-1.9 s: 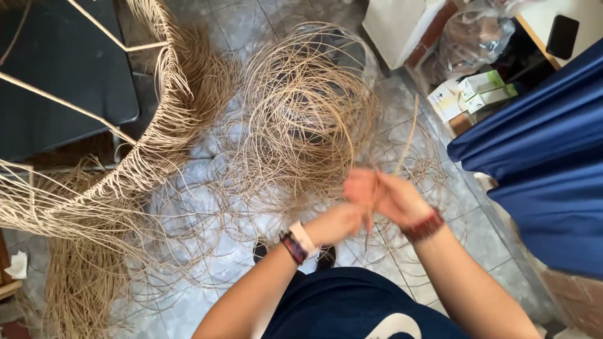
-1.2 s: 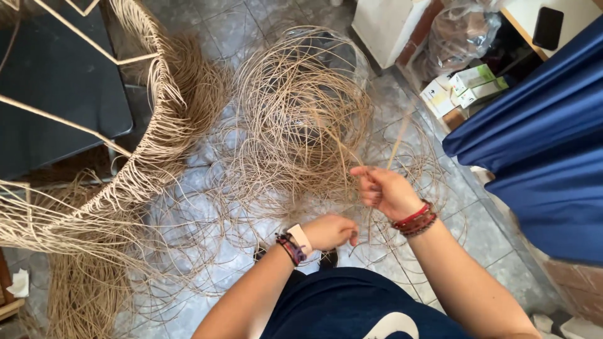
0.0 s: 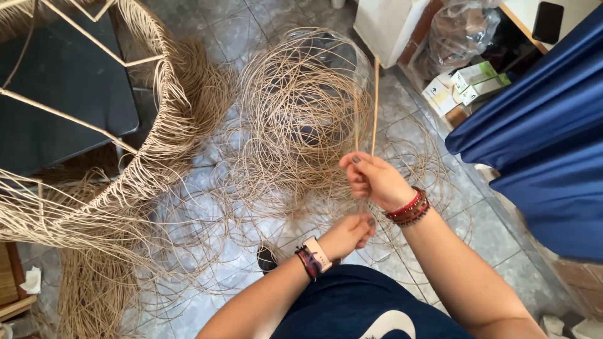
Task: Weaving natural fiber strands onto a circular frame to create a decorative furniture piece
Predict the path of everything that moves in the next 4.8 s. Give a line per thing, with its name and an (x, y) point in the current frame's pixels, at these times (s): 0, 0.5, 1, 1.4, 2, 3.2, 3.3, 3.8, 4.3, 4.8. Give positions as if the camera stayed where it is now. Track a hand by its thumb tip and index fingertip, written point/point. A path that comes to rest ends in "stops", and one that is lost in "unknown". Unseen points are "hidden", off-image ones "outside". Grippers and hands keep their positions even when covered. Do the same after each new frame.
long tan fiber strand: (366, 174) (367, 194) (366, 198) (365, 192) (383, 201) (257, 207) (206, 213) (106, 231) (52, 243) (39, 198)
left hand: (369, 224)/(374, 222) (316, 138)/(330, 137) (326, 148)/(341, 135) (344, 163)/(364, 162) (390, 214)/(396, 168) (243, 229)/(243, 225) (190, 243)/(192, 242) (96, 258)/(100, 268) (39, 284)/(42, 279) (36, 228)/(41, 232)
right hand: (355, 161)/(343, 165) (372, 219)/(375, 234) (368, 220)/(363, 228) (364, 214)/(361, 224) (380, 201)/(380, 202) (283, 194)/(282, 193) (281, 168)/(283, 167) (160, 182)/(168, 182) (93, 188)/(109, 188) (52, 162)/(63, 167)

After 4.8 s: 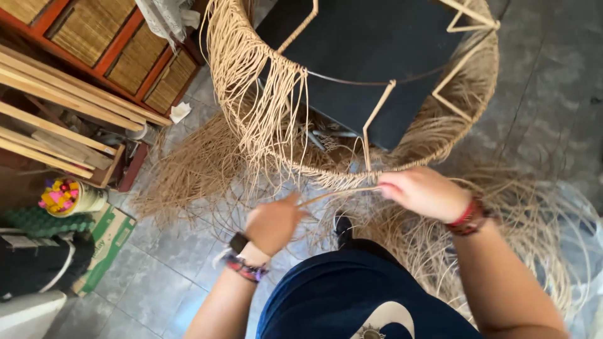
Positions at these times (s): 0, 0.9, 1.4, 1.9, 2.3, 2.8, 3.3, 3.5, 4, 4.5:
long tan fiber strand: (334, 194) (344, 140) (343, 149) (358, 144) (337, 58) (364, 107) (372, 109) (360, 90) (356, 110) (350, 115)
left hand: (308, 210)/(301, 209) (308, 157)/(315, 156) (306, 154)/(311, 156) (325, 159)/(328, 150) (355, 122)/(352, 102) (367, 140)/(367, 143) (367, 92)/(363, 85) (371, 115)/(366, 109) (374, 146)/(374, 134) (363, 162)/(370, 172)
right hand: (381, 192)/(376, 195) (394, 122)/(383, 125) (388, 141)/(380, 146) (401, 131)/(393, 134) (368, 67)/(364, 61) (373, 129)/(361, 120) (378, 111)/(375, 105) (377, 115)/(374, 118) (365, 112)/(364, 115) (362, 117)/(357, 118)

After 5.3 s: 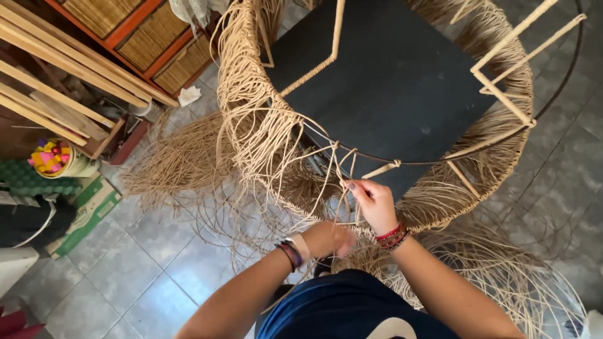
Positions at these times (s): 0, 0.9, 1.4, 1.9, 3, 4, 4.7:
long tan fiber strand: (337, 172) (336, 173) (339, 171) (341, 175) (356, 154) (345, 154) (329, 156)
left hand: (350, 249)/(340, 253) (345, 234)/(349, 236) (342, 240)/(335, 248) (334, 229)/(330, 233) (354, 129)/(356, 131) (330, 112)/(336, 112) (329, 184)/(339, 167)
right hand: (350, 186)/(345, 184) (348, 187)/(342, 185) (350, 187)/(345, 186) (349, 187)/(344, 184) (363, 179)/(352, 180) (356, 210)/(345, 211) (348, 156)/(349, 155)

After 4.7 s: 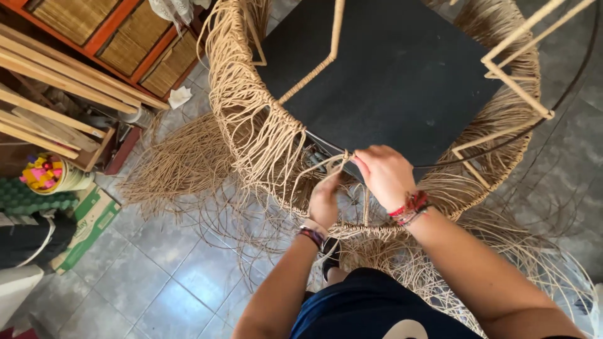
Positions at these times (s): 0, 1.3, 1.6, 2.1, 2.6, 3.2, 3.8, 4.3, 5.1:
left hand: (336, 188)/(346, 171) (241, 213)/(240, 211) (322, 277)/(326, 278) outside outside outside outside outside outside
right hand: (356, 160)/(356, 159) (339, 226)/(352, 204) (348, 314)/(365, 298) outside outside outside outside outside outside

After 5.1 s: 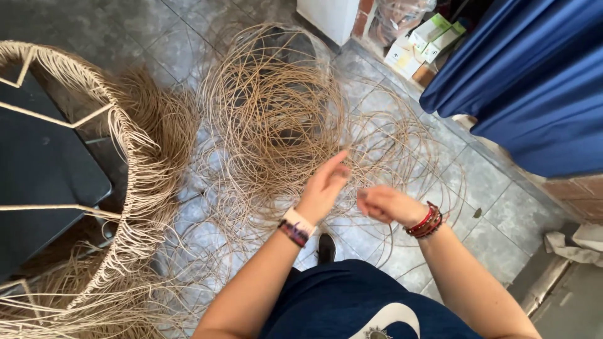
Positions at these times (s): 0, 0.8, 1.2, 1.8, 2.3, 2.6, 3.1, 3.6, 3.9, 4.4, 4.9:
long tan fiber strand: (356, 184) (356, 204) (367, 194) (361, 205) (356, 209) (377, 186) (366, 193) (353, 219) (359, 183) (348, 204) (376, 220)
left hand: (341, 174)/(349, 156) (343, 183)/(356, 182) (346, 202)/(351, 203) (353, 182)/(369, 178) (350, 174)/(363, 175) (353, 229)/(357, 231) (356, 225)/(361, 222) (355, 217)/(361, 219) (324, 183)/(341, 174) (298, 166)/(314, 171) (379, 230)/(370, 190)
right hand: (363, 195)/(363, 211) (371, 229)/(373, 234) (390, 179)/(382, 203) (367, 230)/(363, 236) (364, 232)/(361, 241) (390, 181)/(370, 186) (378, 180)/(363, 180) (379, 166)/(362, 158) (375, 191)/(363, 195) (381, 216)/(370, 219) (384, 219)/(385, 221)

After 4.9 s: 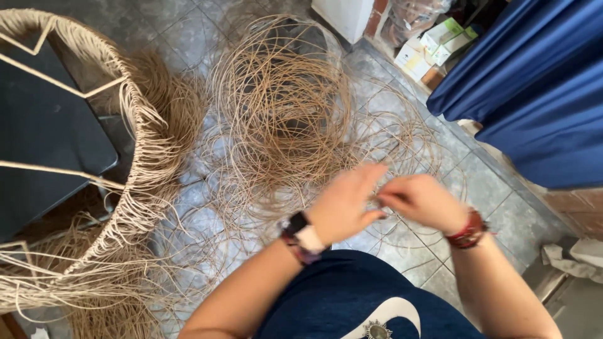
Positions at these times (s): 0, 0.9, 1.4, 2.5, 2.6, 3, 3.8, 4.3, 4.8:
long tan fiber strand: (377, 198) (237, 203) (138, 269) (39, 277) (23, 268) outside outside outside outside
left hand: (379, 206)/(373, 168) (208, 233)/(209, 245) (131, 309)/(139, 308) (27, 310)/(27, 303) (21, 272)/(14, 265) outside outside (29, 194)/(30, 195) outside
right hand: (384, 198)/(385, 201) (317, 163)/(319, 165) (181, 209)/(196, 204) (42, 251)/(57, 252) (31, 262)/(44, 259) outside/(3, 203) outside outside (10, 183)/(17, 179)

